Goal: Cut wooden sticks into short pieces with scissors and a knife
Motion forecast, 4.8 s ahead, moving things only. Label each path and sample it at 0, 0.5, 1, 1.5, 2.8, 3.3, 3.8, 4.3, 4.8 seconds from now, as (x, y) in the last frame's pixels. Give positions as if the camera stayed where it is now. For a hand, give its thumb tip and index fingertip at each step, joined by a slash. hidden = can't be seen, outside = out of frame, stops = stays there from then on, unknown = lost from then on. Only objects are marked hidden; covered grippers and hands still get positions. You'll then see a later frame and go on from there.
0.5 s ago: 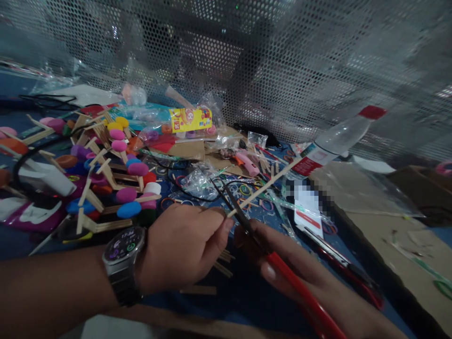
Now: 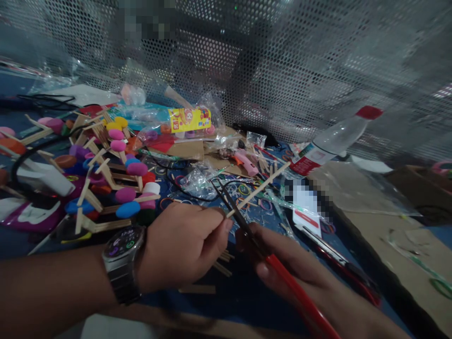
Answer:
long thin wooden stick: (257, 191) (256, 186) (256, 187) (257, 186) (257, 187) (257, 188) (257, 186) (263, 184) (265, 185)
left hand: (229, 223)/(212, 243) (227, 222)/(212, 239) (229, 224)/(212, 240) (227, 222)/(212, 241) (228, 213)/(206, 240) (228, 216)/(213, 239) (229, 218)/(210, 237) (227, 213)/(214, 238) (228, 214)/(213, 243)
right hand: (257, 271)/(224, 252) (255, 266)/(223, 239) (256, 264)/(223, 244) (253, 265)/(223, 232) (251, 262)/(221, 237) (251, 261)/(223, 236) (243, 258)/(227, 252) (252, 261)/(223, 234) (256, 266)/(223, 241)

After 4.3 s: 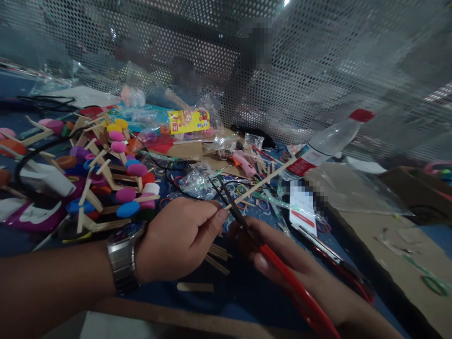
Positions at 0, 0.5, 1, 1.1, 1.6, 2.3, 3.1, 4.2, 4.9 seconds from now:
scissors with red and yellow handles: (261, 247) (261, 250) (260, 248) (257, 244) (250, 218) (253, 230) (263, 239) (258, 246) (255, 238)
long thin wooden stick: (259, 185) (261, 186) (262, 184) (252, 164) (234, 140) (232, 139) (247, 167) (252, 179) (265, 174)
left hand: (225, 212)/(212, 237) (225, 213)/(212, 241) (223, 206)/(215, 236) (219, 194)/(213, 226) (213, 175)/(217, 200) (215, 177)/(213, 208) (216, 187)/(202, 222) (224, 204)/(213, 236) (222, 209)/(209, 241)
right hand: (248, 258)/(221, 233) (252, 263)/(221, 240) (246, 256)/(227, 240) (241, 251)/(232, 240) (241, 226)/(243, 208) (242, 236)/(233, 215) (258, 252)/(230, 225) (253, 258)/(232, 224) (244, 248)/(231, 218)

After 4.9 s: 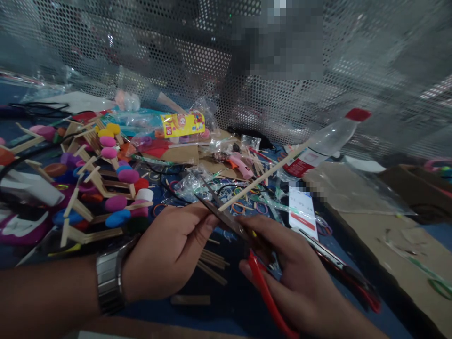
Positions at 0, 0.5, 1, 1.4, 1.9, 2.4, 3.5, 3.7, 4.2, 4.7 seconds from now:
scissors with red and yellow handles: (252, 248) (256, 254) (259, 259) (262, 258) (258, 258) (256, 253) (256, 253) (255, 250) stops
long thin wooden stick: (260, 180) (289, 182) (288, 178) (254, 182) (249, 189) (245, 186) (245, 182) (245, 181) (247, 182) (239, 184)
left hand: (216, 217)/(202, 252) (215, 220)/(218, 243) (215, 221)/(224, 244) (215, 220)/(198, 248) (217, 219)/(195, 247) (221, 218)/(198, 241) (216, 215)/(195, 240) (215, 215)/(198, 235) (212, 214)/(199, 241) (216, 217)/(198, 235)
right hand: (241, 258)/(226, 226) (248, 261)/(229, 225) (248, 269)/(228, 238) (252, 276)/(229, 238) (250, 271)/(224, 235) (243, 265)/(217, 235) (243, 262)/(215, 230) (241, 260)/(217, 222) (237, 263)/(218, 222) (239, 261)/(216, 227)

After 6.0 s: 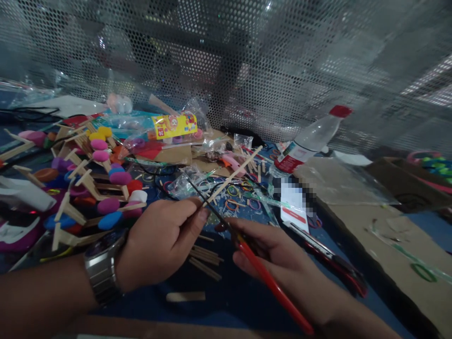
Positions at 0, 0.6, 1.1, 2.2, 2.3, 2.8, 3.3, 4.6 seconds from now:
scissors with red and yellow handles: (240, 242) (241, 247) (240, 242) (240, 241) (239, 241) (241, 242) (239, 233) (235, 210)
long thin wooden stick: (232, 176) (236, 178) (237, 176) (240, 174) (240, 173) (241, 173) (237, 172) (226, 236)
left hand: (205, 211)/(191, 234) (206, 209)/(192, 238) (204, 209)/(193, 230) (205, 204)/(191, 233) (205, 203)/(191, 234) (206, 205)/(193, 238) (206, 200)/(200, 229) (218, 240)/(203, 260)
right hand: (230, 257)/(212, 227) (231, 259)/(213, 227) (230, 255)/(215, 224) (228, 253)/(214, 231) (228, 252)/(217, 241) (227, 256)/(213, 234) (227, 249)/(219, 218) (230, 237)/(221, 233)

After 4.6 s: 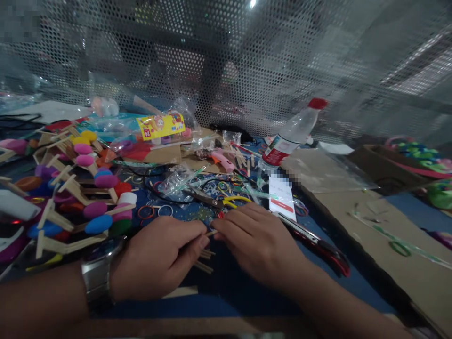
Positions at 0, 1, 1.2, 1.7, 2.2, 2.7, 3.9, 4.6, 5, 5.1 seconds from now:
long thin wooden stick: (214, 232) (217, 241) (216, 238) (222, 181) (210, 169) (226, 210) (222, 211) stops
red and black utility knife: (313, 241) (313, 241) (313, 241) (313, 241) (313, 241) (316, 237) (232, 246) (230, 252) (226, 253) (225, 253)
left hand: (206, 236)/(192, 257) (213, 238)/(199, 270) (212, 236)/(199, 265) (194, 197)/(196, 218) (189, 194)/(198, 201) (198, 211)/(197, 224) (200, 224)/(190, 231) (198, 223)/(192, 231) stops
right hand: (217, 232)/(210, 229) (229, 234)/(219, 250) (223, 233)/(217, 247) (242, 211)/(234, 200) (296, 224)/(294, 223) (302, 239)/(293, 231) (244, 267)/(223, 228) (242, 273)/(222, 232) (236, 274)/(220, 234) (237, 273)/(220, 234)

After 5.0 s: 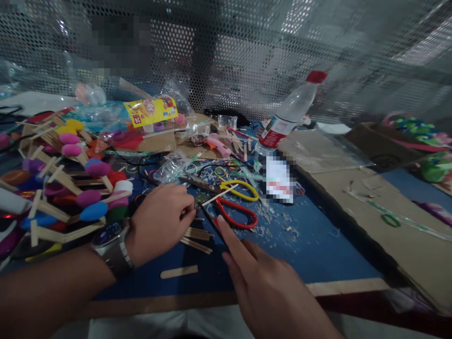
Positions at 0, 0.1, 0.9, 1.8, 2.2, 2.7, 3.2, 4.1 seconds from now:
long thin wooden stick: (218, 196) (217, 196) (216, 196) (216, 196) (219, 196) (218, 196) (222, 200) (229, 190)
red and black utility knife: (221, 234) (220, 234) (217, 234) (212, 235) (215, 238) (215, 235) (213, 235) (306, 216)
left hand: (191, 208)/(185, 218) (191, 208)/(185, 218) (191, 208)/(190, 216) (190, 208)/(189, 219) (190, 209)/(190, 220) (190, 208)/(189, 219) (191, 208)/(189, 220) (194, 202)/(194, 208)
right hand: (232, 252)/(216, 217) (234, 252)/(216, 217) (233, 257)/(215, 218) (236, 259)/(212, 217) (241, 269)/(215, 221) (238, 258)/(211, 214) (232, 259)/(211, 215) (295, 214)/(294, 200)

